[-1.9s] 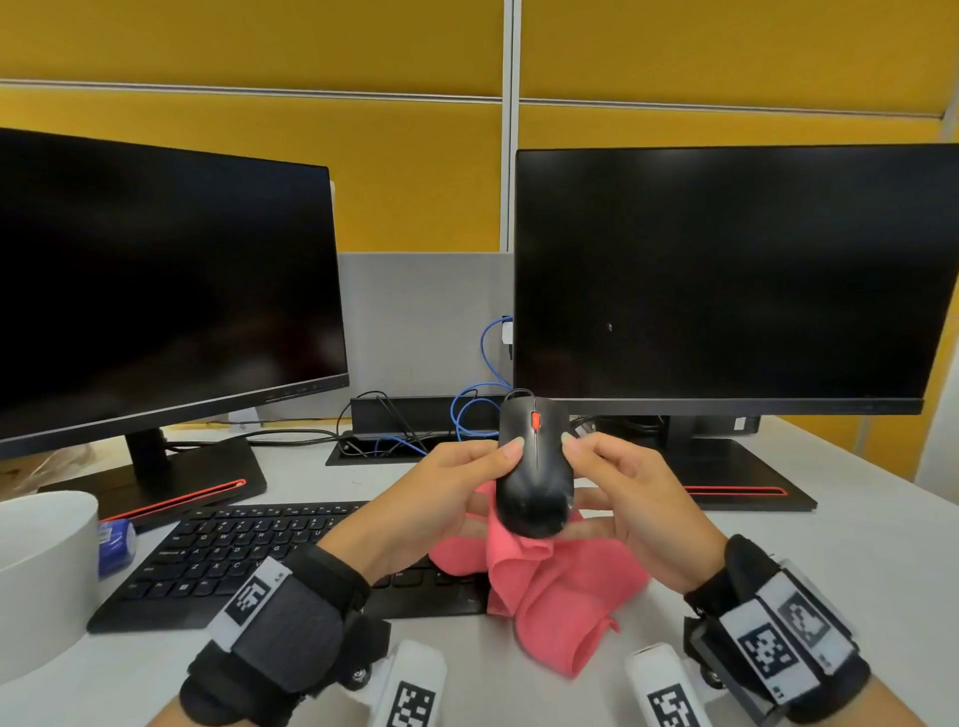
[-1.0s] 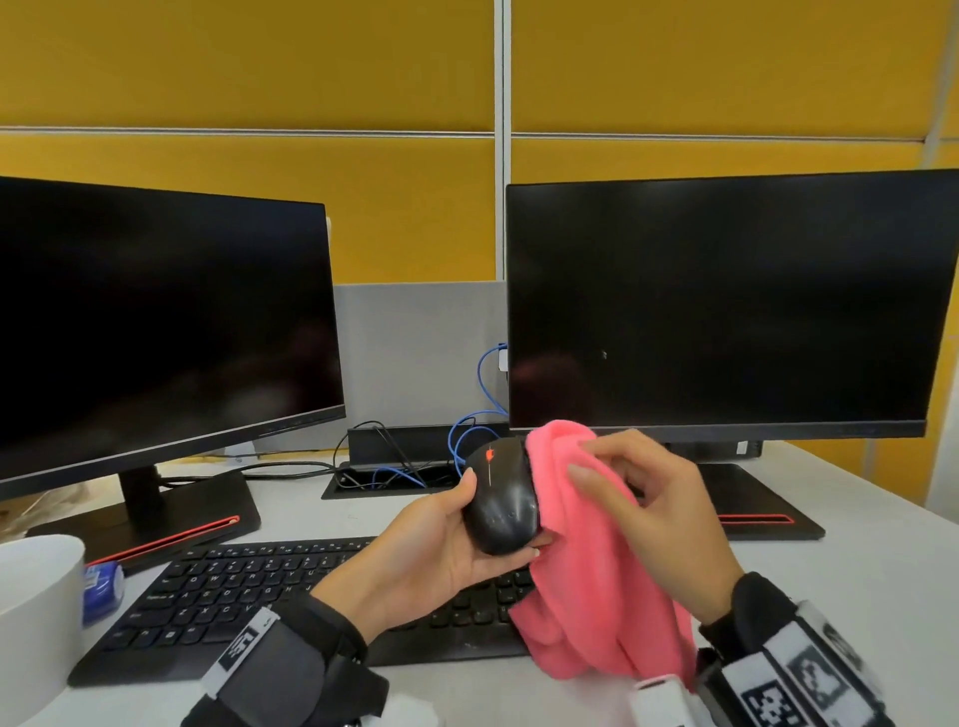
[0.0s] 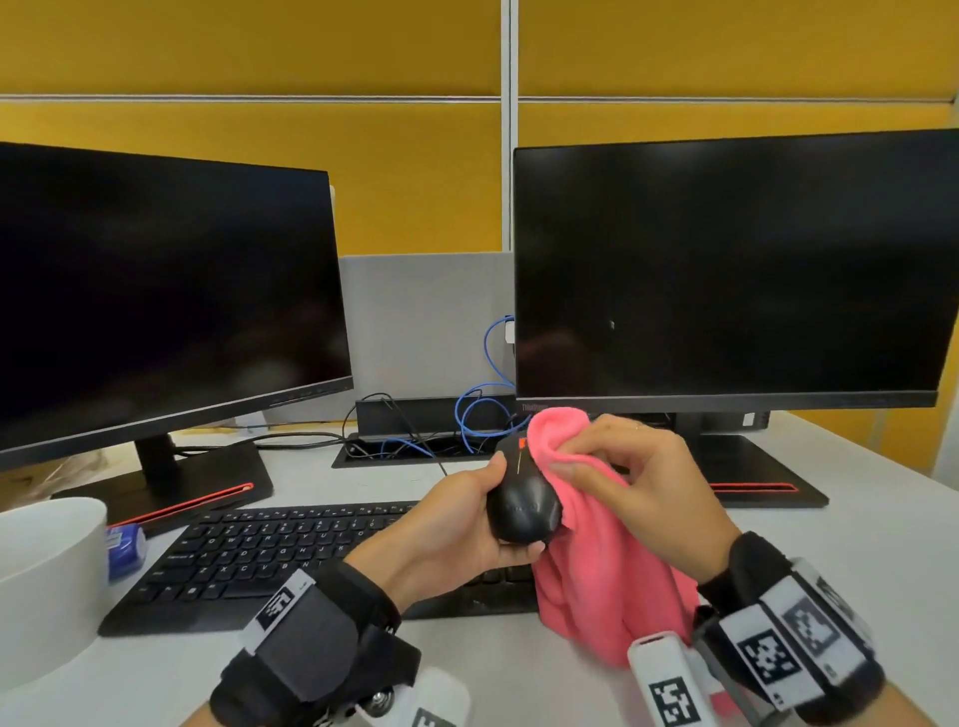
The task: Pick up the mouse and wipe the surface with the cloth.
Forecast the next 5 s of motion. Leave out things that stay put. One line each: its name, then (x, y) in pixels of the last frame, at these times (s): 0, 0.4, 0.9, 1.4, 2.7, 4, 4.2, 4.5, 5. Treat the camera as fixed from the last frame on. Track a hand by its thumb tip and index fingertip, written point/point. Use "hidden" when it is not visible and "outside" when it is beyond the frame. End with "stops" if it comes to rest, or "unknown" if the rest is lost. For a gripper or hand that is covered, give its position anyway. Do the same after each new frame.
pink cloth: (599, 552) (605, 559) (599, 564) (592, 565) (595, 560) (609, 550) (609, 551) (608, 558) (620, 541)
right hand: (557, 478)/(553, 473) (556, 492)/(550, 487) (554, 505)/(548, 491) (547, 504)/(540, 488) (547, 487)/(544, 476) (565, 473)/(554, 461) (566, 477)/(555, 469) (561, 486)/(551, 474) (611, 446)/(602, 443)

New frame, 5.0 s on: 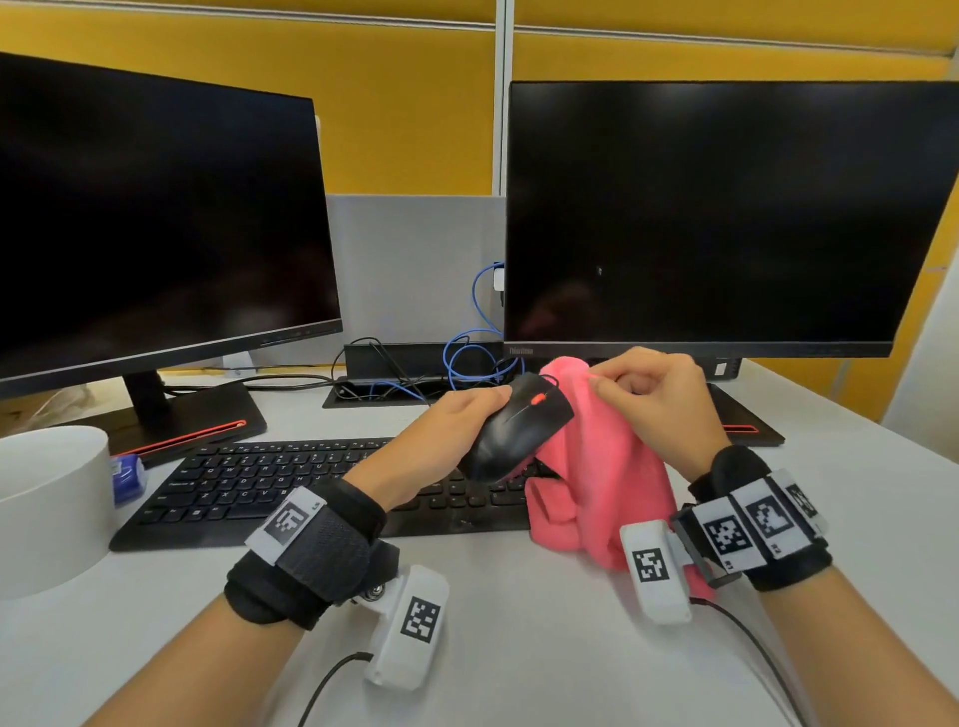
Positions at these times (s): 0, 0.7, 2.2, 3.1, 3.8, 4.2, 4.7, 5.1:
pink cloth: (596, 468) (593, 481) (608, 464) (581, 495) (579, 497) (576, 502) (576, 502) (574, 488)
left hand: (503, 381)/(531, 403) (512, 388)/(527, 425) (513, 390)/(527, 426) (504, 391)/(515, 423) (513, 397)/(508, 432) (503, 390)/(507, 420) (496, 383)/(518, 401) (500, 385)/(523, 398)
right hand: (592, 384)/(585, 381) (566, 411)/(557, 407) (599, 359)/(598, 369) (532, 427)/(525, 421) (533, 418)/(528, 414) (524, 439)/(519, 435) (534, 432)/(525, 400) (544, 406)/(561, 403)

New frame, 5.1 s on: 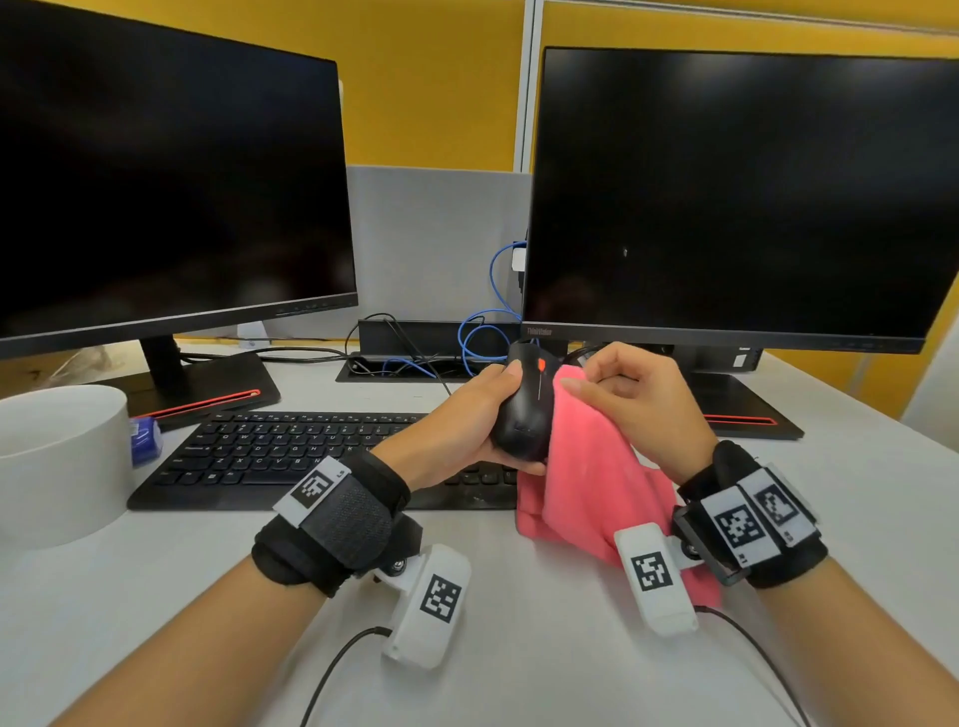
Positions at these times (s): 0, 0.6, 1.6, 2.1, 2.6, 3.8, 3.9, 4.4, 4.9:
pink cloth: (590, 469) (588, 501) (595, 470) (595, 466) (589, 460) (593, 451) (599, 445) (583, 454) (584, 469)
left hand: (520, 362)/(542, 377) (502, 361)/(535, 369) (504, 367)/(541, 366) (503, 369)/(543, 372) (512, 363)/(548, 384) (536, 369)/(557, 376) (528, 367)/(555, 376) (489, 369)/(514, 375) (499, 364)/(536, 367)
right hand: (564, 386)/(580, 384) (533, 437)/(558, 397) (563, 398)/(569, 386) (577, 383)/(583, 373) (563, 377)/(569, 369) (602, 360)/(603, 355) (612, 353)/(615, 349) (590, 370)/(590, 363) (566, 389)/(555, 369)

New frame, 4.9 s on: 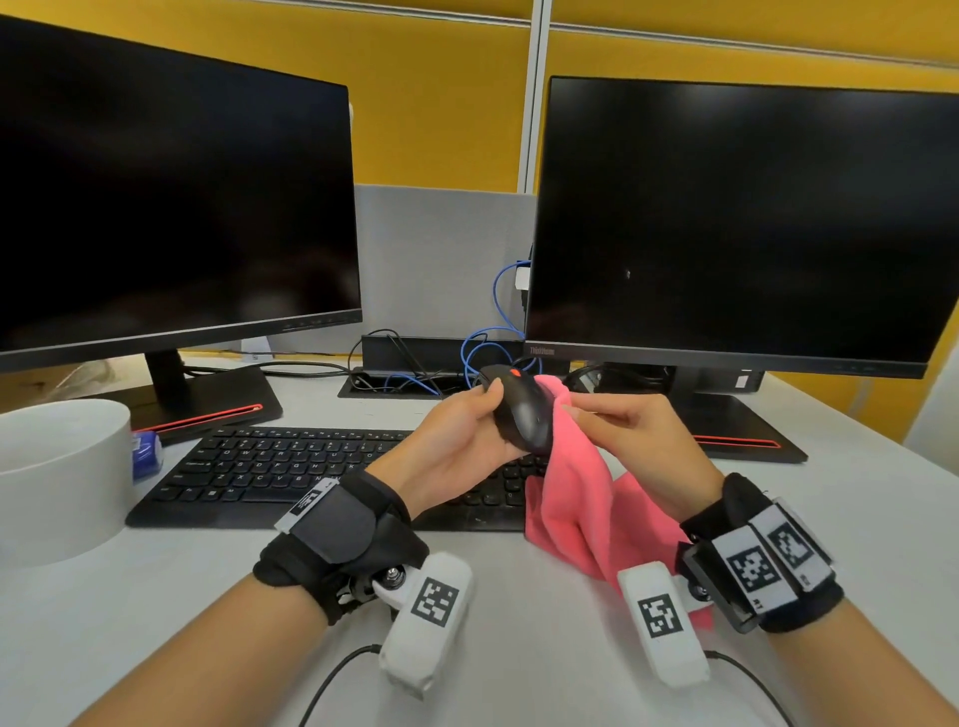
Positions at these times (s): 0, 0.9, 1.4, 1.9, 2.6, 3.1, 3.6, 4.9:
black computer mouse: (520, 408) (523, 410) (536, 401) (530, 384) (517, 370) (532, 388) (531, 392) (504, 392)
pink cloth: (587, 492) (588, 499) (595, 478) (587, 485) (585, 492) (607, 447) (613, 464) (596, 532)
left hand: (502, 384)/(540, 387) (524, 391)/(536, 376) (524, 378)/(543, 380) (518, 361)/(537, 369) (537, 381)/(530, 356) (498, 365)/(536, 361) (503, 364)/(547, 360) (480, 369)/(516, 368)
right hand: (570, 411)/(559, 390) (557, 426)/(545, 391) (587, 391)/(582, 386) (574, 390)/(563, 362) (564, 413)/(558, 369) (644, 348)/(619, 351) (631, 350)/(637, 340) (597, 439)/(578, 443)

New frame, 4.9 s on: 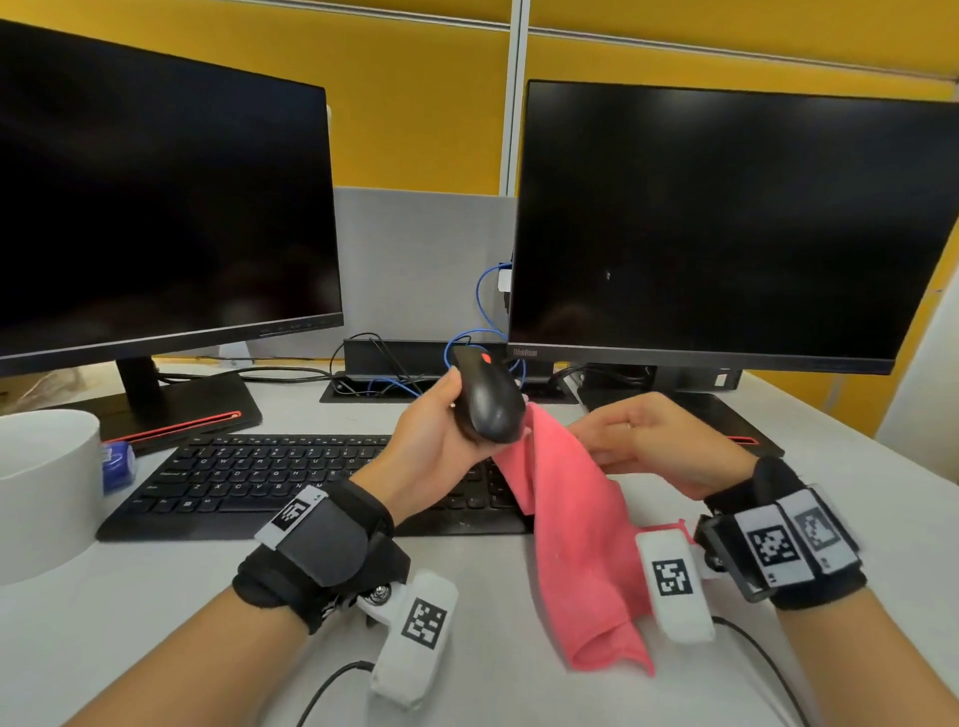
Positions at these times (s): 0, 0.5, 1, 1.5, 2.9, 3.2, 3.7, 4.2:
black computer mouse: (487, 394) (471, 371) (494, 385) (512, 402) (539, 411) (533, 398) (523, 410) (524, 418)
pink cloth: (580, 532) (586, 517) (598, 450) (556, 410) (617, 442) (612, 447) (607, 474) (629, 452)
left hand: (462, 372)/(499, 370) (441, 354)/(490, 350) (468, 358)/(505, 352) (489, 377)/(531, 368) (515, 377)/(559, 356) (508, 364)/(553, 347) (494, 351)/(559, 373) (503, 365)/(566, 394)
right hand: (580, 440)/(561, 444) (587, 460)/(594, 450) (623, 368)/(588, 378) (541, 376)/(527, 327) (611, 394)/(575, 372) (636, 400)/(593, 375) (606, 407)/(564, 384) (655, 378)/(610, 346)

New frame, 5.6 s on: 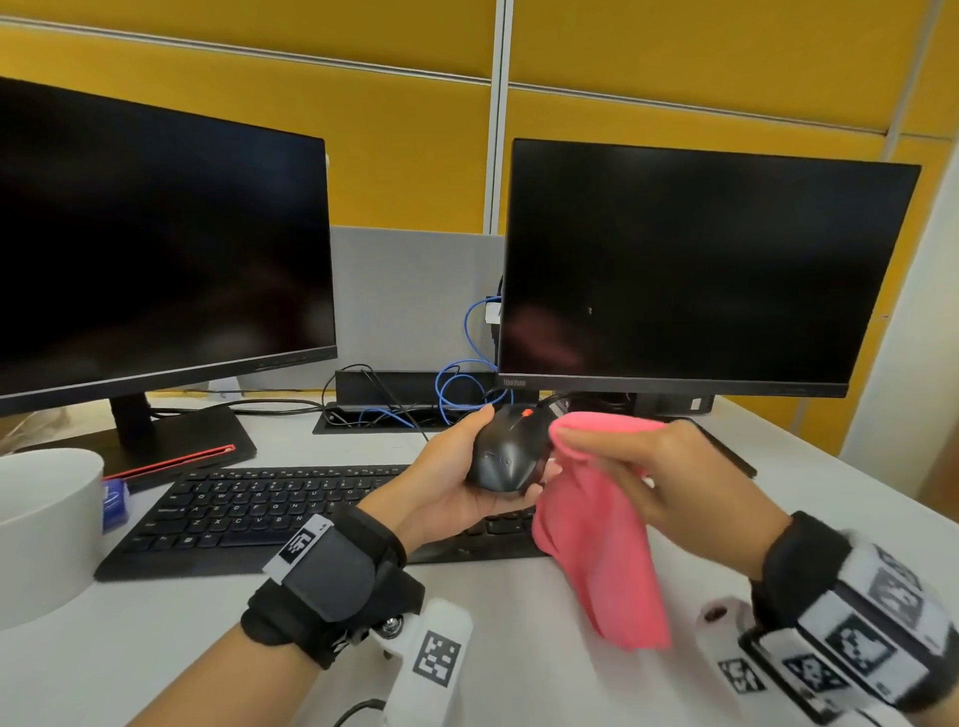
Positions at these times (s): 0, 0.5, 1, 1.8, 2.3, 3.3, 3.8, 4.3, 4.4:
black computer mouse: (511, 448) (512, 440) (515, 424) (472, 399) (518, 430) (507, 418) (502, 432) (496, 448) (520, 447)
pink cloth: (599, 522) (659, 525) (566, 459) (562, 542) (534, 362) (653, 349) (499, 427) (517, 429) (558, 423)
left hand: (498, 405)/(537, 429) (496, 399)/(532, 412) (509, 399)/(559, 403) (441, 376)/(488, 374) (500, 397)/(540, 388) (478, 393)/(524, 395) (493, 409)/(532, 395) (493, 410)/(535, 403) (504, 418)/(545, 411)
right hand: (592, 456)/(549, 434) (643, 407)/(654, 419) (530, 477)/(541, 375) (540, 492)/(492, 457) (523, 376)/(502, 335) (666, 323)/(649, 275) (464, 441)/(464, 361) (509, 372)/(496, 370) (550, 364)/(536, 379)

